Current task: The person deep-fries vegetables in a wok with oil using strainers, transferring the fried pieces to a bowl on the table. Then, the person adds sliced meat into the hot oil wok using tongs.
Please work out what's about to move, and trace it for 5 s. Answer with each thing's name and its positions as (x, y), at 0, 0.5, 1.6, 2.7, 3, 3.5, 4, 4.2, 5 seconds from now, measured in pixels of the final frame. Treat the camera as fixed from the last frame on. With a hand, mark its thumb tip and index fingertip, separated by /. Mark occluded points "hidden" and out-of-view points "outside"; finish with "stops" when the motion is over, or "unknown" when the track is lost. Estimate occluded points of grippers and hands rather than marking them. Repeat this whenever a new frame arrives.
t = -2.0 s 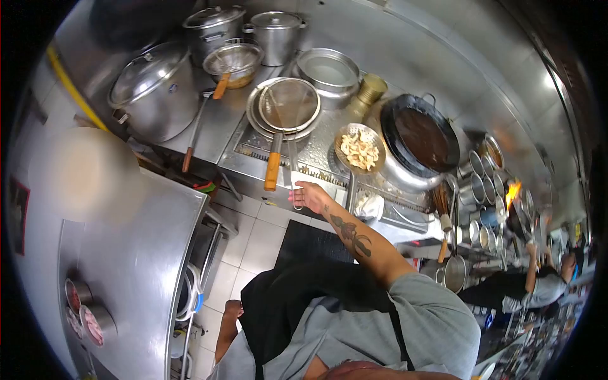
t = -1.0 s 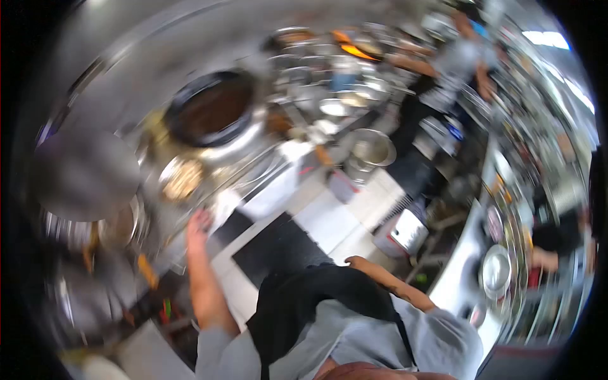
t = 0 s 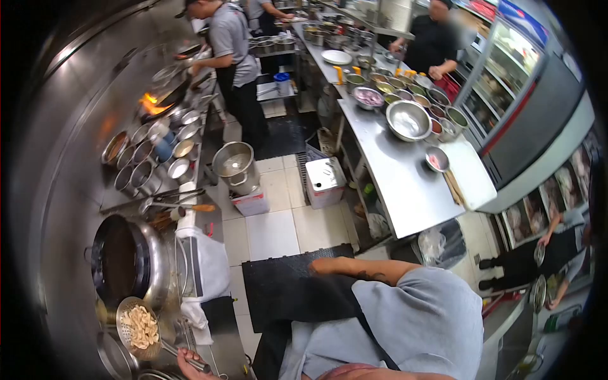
perforated metal skimmer: (139, 328) (240, 183) (399, 94) (144, 330) (160, 330) stops
long metal tongs: (178, 195) (178, 195) (178, 195) (178, 195) (178, 195) (170, 193) (167, 185) (162, 170) (335, 113)
golden fried vegetable pieces: (142, 327) (255, 177) (408, 124) stops
left hand: (177, 351)/(181, 351) (266, 236)/(270, 231) (395, 129)/(393, 128) (175, 337)/(179, 336) (186, 340)/(190, 338) (203, 350)/(209, 342) (259, 335)/(263, 334) (251, 329)/(255, 329) (257, 273)/(258, 276)
right hand: (314, 277)/(313, 273) (362, 246)/(361, 242) (418, 224)/(418, 219) (259, 232)/(254, 227) (216, 219)/(211, 214) (189, 198)/(189, 191) (187, 186)/(190, 185) (188, 184)/(191, 185) (357, 146)/(359, 139)

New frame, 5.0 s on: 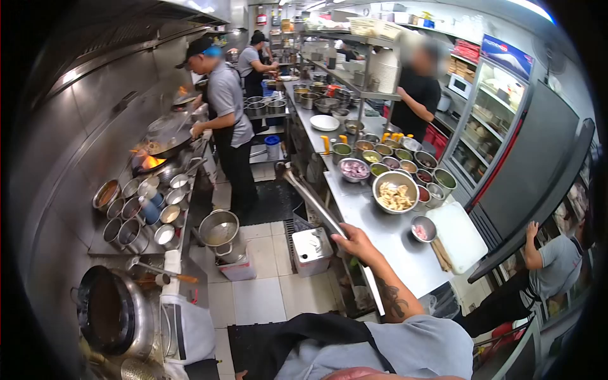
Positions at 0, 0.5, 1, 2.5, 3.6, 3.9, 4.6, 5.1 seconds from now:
long metal tongs: (314, 203) (444, 229) (459, 266) (152, 347) (114, 303) (101, 294) (113, 287) (107, 281)
small steel bowl: (424, 230) (424, 230) (424, 228) (135, 358) (111, 345) (103, 337) (101, 350) (102, 352)
raw pink meat slices: (420, 232) (420, 232) (421, 231) (136, 362) (116, 344) (102, 337) (105, 350) (106, 350)
left hand: (239, 346)/(240, 349) (341, 275)/(338, 271) (417, 234)/(413, 236) (151, 368)/(154, 370) (125, 353)/(126, 354) (115, 344)/(117, 346) (113, 356)/(115, 358) (115, 358)/(118, 362)
right hand: (336, 237)/(339, 227) (444, 261)/(450, 255) (454, 299)/(461, 294) (191, 331)/(177, 322) (132, 281)/(124, 279) (120, 275)/(112, 271) (128, 278)/(124, 271) (125, 273)/(118, 265)

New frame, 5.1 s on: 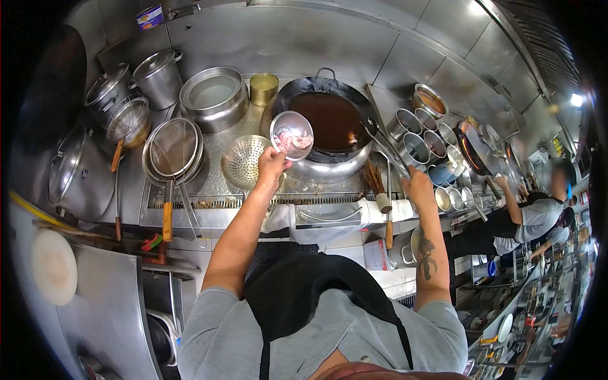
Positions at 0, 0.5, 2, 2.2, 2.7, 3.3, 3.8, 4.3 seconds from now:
long metal tongs: (389, 151) (352, 155) (365, 136) (350, 147) (349, 148) (347, 152) (354, 153) (351, 149)
small steel bowl: (292, 136) (305, 131) (290, 129) (300, 130) (294, 135) (292, 135) (284, 135) (292, 129)
right hand: (405, 181)/(411, 169) (387, 177)/(390, 168) (395, 165)/(397, 151) (386, 170)/(384, 153) (385, 169)/(383, 155) (382, 172)/(385, 165) (388, 171)/(388, 168) (387, 171)/(387, 163)

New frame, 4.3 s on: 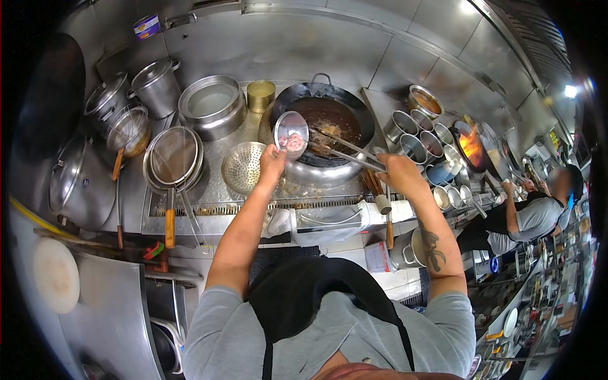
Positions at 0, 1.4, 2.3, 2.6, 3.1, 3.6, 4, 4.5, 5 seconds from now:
long metal tongs: (349, 152) (386, 154) (363, 163) (370, 155) (348, 161) (354, 162) (382, 157) (405, 163) (416, 192)
small steel bowl: (291, 135) (295, 135) (297, 138) (297, 138) (305, 136) (306, 135) (301, 132) (292, 134) (276, 172)
raw pink meat slices: (293, 143) (297, 144) (327, 148) (296, 147) (309, 142) (315, 144) (347, 147) (333, 132) (333, 132)
left hand: (285, 150)/(280, 154) (289, 150)/(284, 154) (291, 154)/(285, 156) (291, 153)/(284, 156) (296, 151)/(290, 155) (297, 150)/(291, 153) (294, 148)/(287, 150) (284, 149)/(281, 153) (267, 189)/(263, 194)
right hand: (384, 171)/(384, 164) (403, 178)/(408, 171) (385, 177)/(385, 169) (392, 175)/(394, 165) (377, 180)/(379, 170) (380, 179)/(381, 174) (400, 176)/(400, 175) (404, 190)/(409, 183) (405, 214)/(408, 213)

